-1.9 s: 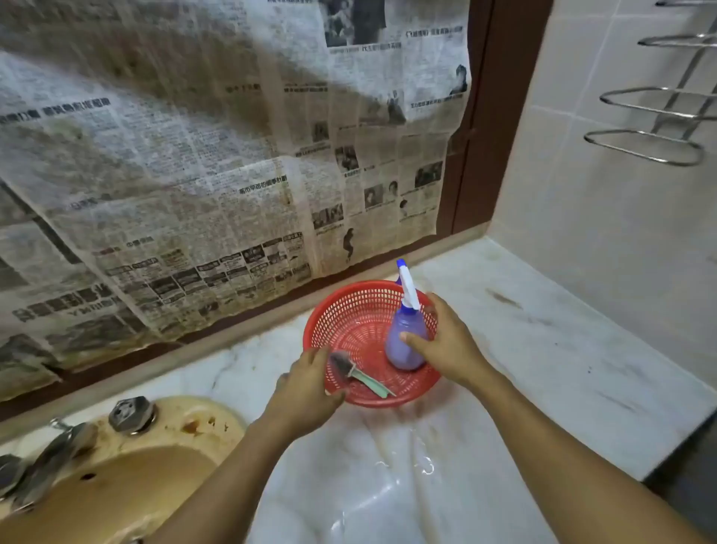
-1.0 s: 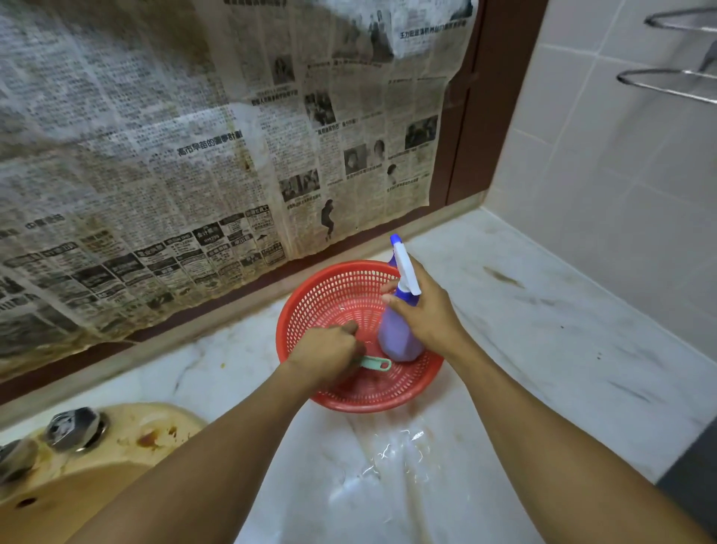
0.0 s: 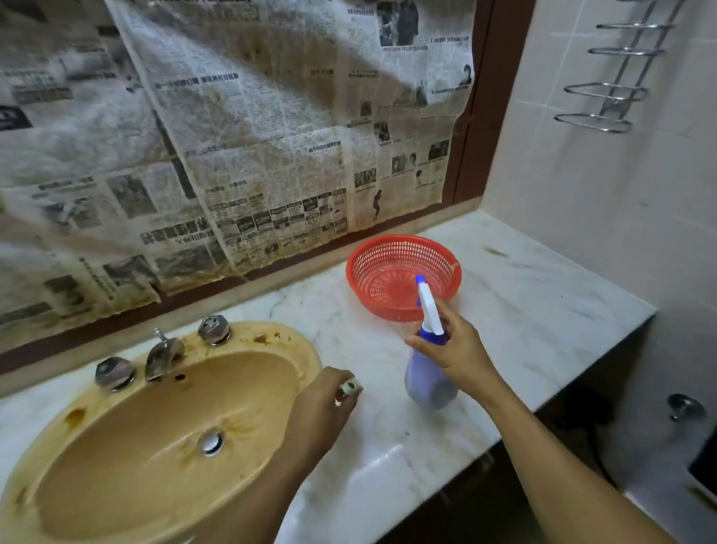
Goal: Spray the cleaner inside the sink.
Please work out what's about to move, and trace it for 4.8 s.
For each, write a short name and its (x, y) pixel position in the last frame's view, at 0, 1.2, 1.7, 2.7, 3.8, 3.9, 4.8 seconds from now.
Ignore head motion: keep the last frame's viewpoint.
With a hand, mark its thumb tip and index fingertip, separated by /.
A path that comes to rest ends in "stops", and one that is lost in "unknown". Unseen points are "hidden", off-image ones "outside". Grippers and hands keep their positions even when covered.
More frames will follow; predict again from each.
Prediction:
purple spray bottle: (430, 370) (384, 480) outside outside outside outside outside
green-handled scrub brush: (347, 389) (355, 419) stops
left hand: (356, 395)/(354, 388) (270, 479)/(260, 454) outside outside outside outside outside
right hand: (406, 339)/(420, 294) (356, 405)/(354, 389) (175, 494)/(183, 462) (152, 473)/(179, 427) (89, 481)/(103, 448) (81, 501)/(91, 499) outside

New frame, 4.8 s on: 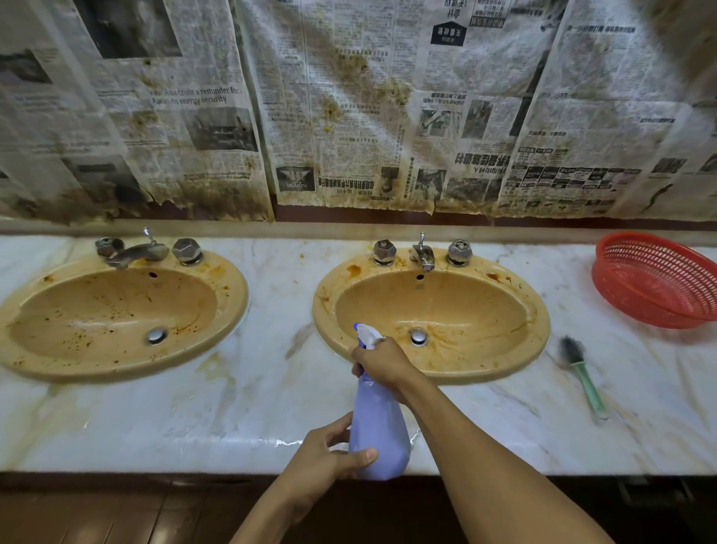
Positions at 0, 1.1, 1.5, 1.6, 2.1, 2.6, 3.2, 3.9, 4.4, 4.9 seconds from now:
purple spray bottle: (379, 419) (470, 425) (501, 432) (508, 435) (520, 438) (519, 425) (503, 437) (451, 434) (439, 448) (473, 462)
left hand: (381, 451)/(372, 412) (472, 443)/(469, 411) (504, 453)/(505, 420) (512, 455)/(513, 422) (520, 459)/(523, 425) (517, 445)/(516, 407) (504, 465)/(499, 426) (457, 459)/(446, 424) (450, 481)/(434, 441) (484, 494)/(469, 453)
right hand: (356, 352)/(355, 328) (465, 352)/(462, 337) (497, 356)/(500, 336) (508, 362)/(508, 336) (514, 361)/(519, 338) (508, 347)/(517, 328) (486, 357)/(487, 338) (426, 361)/(426, 349) (404, 369)/(405, 344) (442, 381)/(443, 360)

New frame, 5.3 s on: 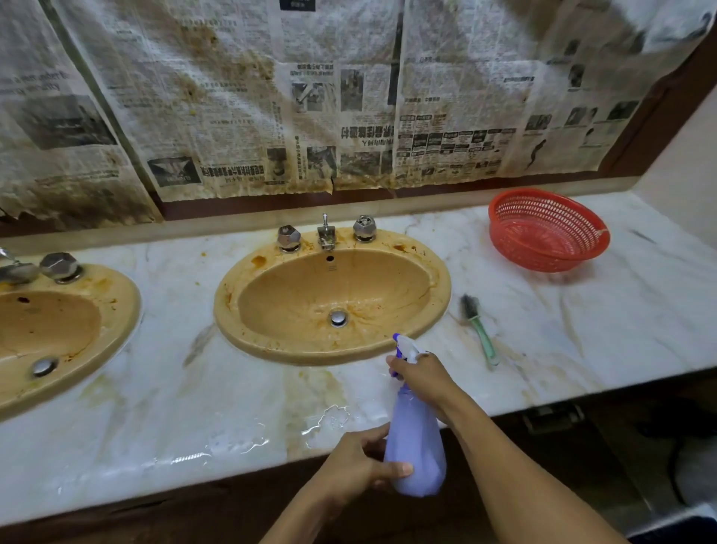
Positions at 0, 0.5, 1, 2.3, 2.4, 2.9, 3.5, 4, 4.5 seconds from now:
purple spray bottle: (414, 435) (443, 420) (445, 389) (457, 300) (453, 295) (422, 284) (390, 278) (361, 289) (315, 319)
left hand: (416, 465)/(413, 428) (446, 451)/(445, 412) (442, 412)/(447, 377) (459, 308)/(459, 299) (454, 302)/(454, 294) (421, 293)/(424, 279) (388, 280)/(389, 269) (360, 298)/(361, 283) (311, 329)/(314, 308)
right hand: (390, 358)/(393, 336) (424, 344)/(426, 331) (441, 324)/(442, 313) (437, 259)/(436, 259) (434, 257)/(432, 252) (406, 248)/(402, 249) (376, 237)/(375, 237) (342, 247)/(341, 250) (297, 272)/(291, 261)

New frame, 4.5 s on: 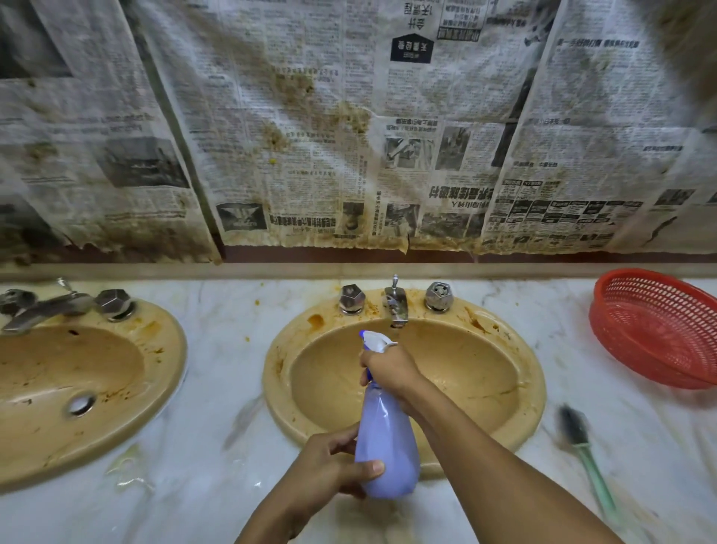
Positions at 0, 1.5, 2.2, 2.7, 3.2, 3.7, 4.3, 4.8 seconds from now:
purple spray bottle: (385, 435) outside outside outside outside outside (540, 523) (455, 525)
left hand: (386, 465)/(389, 426) outside outside outside outside outside outside/(552, 534) outside/(465, 529)
right hand: (363, 360)/(356, 340) (339, 511)/(346, 463) outside/(479, 498) (516, 534)/(509, 503) (549, 485)/(540, 475) (559, 451)/(553, 433) (525, 433)/(512, 415) (447, 419)/(443, 411)

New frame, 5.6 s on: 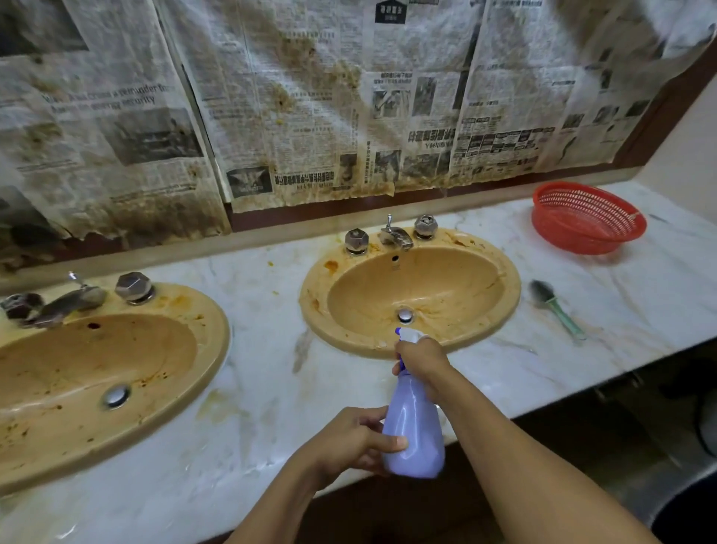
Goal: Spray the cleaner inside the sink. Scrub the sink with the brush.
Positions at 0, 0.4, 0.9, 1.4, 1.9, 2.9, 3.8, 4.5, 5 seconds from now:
purple spray bottle: (413, 419) (444, 401) (478, 387) (501, 374) (513, 355) (470, 371) (562, 306) (608, 287) (593, 297)
left hand: (406, 444)/(414, 421) (446, 411)/(449, 401) (483, 385)/(488, 378) (510, 370)/(516, 363) (519, 347)/(527, 343) (463, 385)/(456, 361) (339, 358)/(303, 337) (348, 350)/(312, 340) (353, 349)/(318, 337)
right hand: (402, 348)/(399, 352) (427, 339)/(425, 341) (472, 322)/(461, 308) (505, 313)/(495, 295) (523, 291)/(517, 283) (428, 309)/(431, 319) (495, 293)/(513, 298) (616, 230)/(625, 230) (594, 261)/(623, 248)

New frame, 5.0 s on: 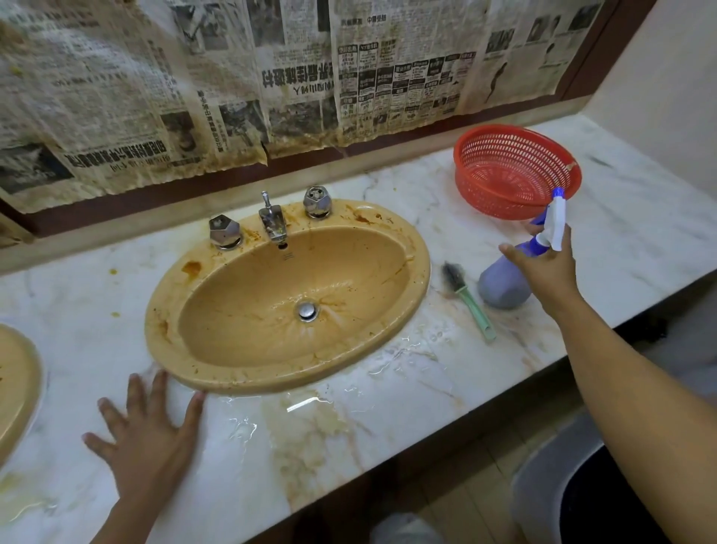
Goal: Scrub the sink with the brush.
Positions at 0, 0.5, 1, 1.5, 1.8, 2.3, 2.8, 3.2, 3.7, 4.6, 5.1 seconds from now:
green-handled scrub brush: (468, 301) (463, 302) (348, 299) (298, 317) (268, 319) (288, 320) (315, 278) (311, 287) (319, 261) (304, 282) (318, 314)
left hand: (197, 394)/(162, 376) (195, 394)/(160, 377) (188, 385)/(141, 344) (198, 384)/(140, 343) (198, 384)/(140, 345) (197, 383)/(143, 346) (200, 384)/(144, 345) (198, 381)/(144, 345) (155, 372)/(135, 350) stops
right hand: (502, 246)/(539, 224) (469, 315)/(484, 314) (373, 286)/(374, 281) (324, 315)/(329, 313) (292, 318)/(295, 325) (310, 320)/(321, 322) (332, 281)/(341, 281) (330, 288)/(338, 286) (349, 258)/(349, 252) (327, 278)/(331, 272) (345, 310)/(355, 311)

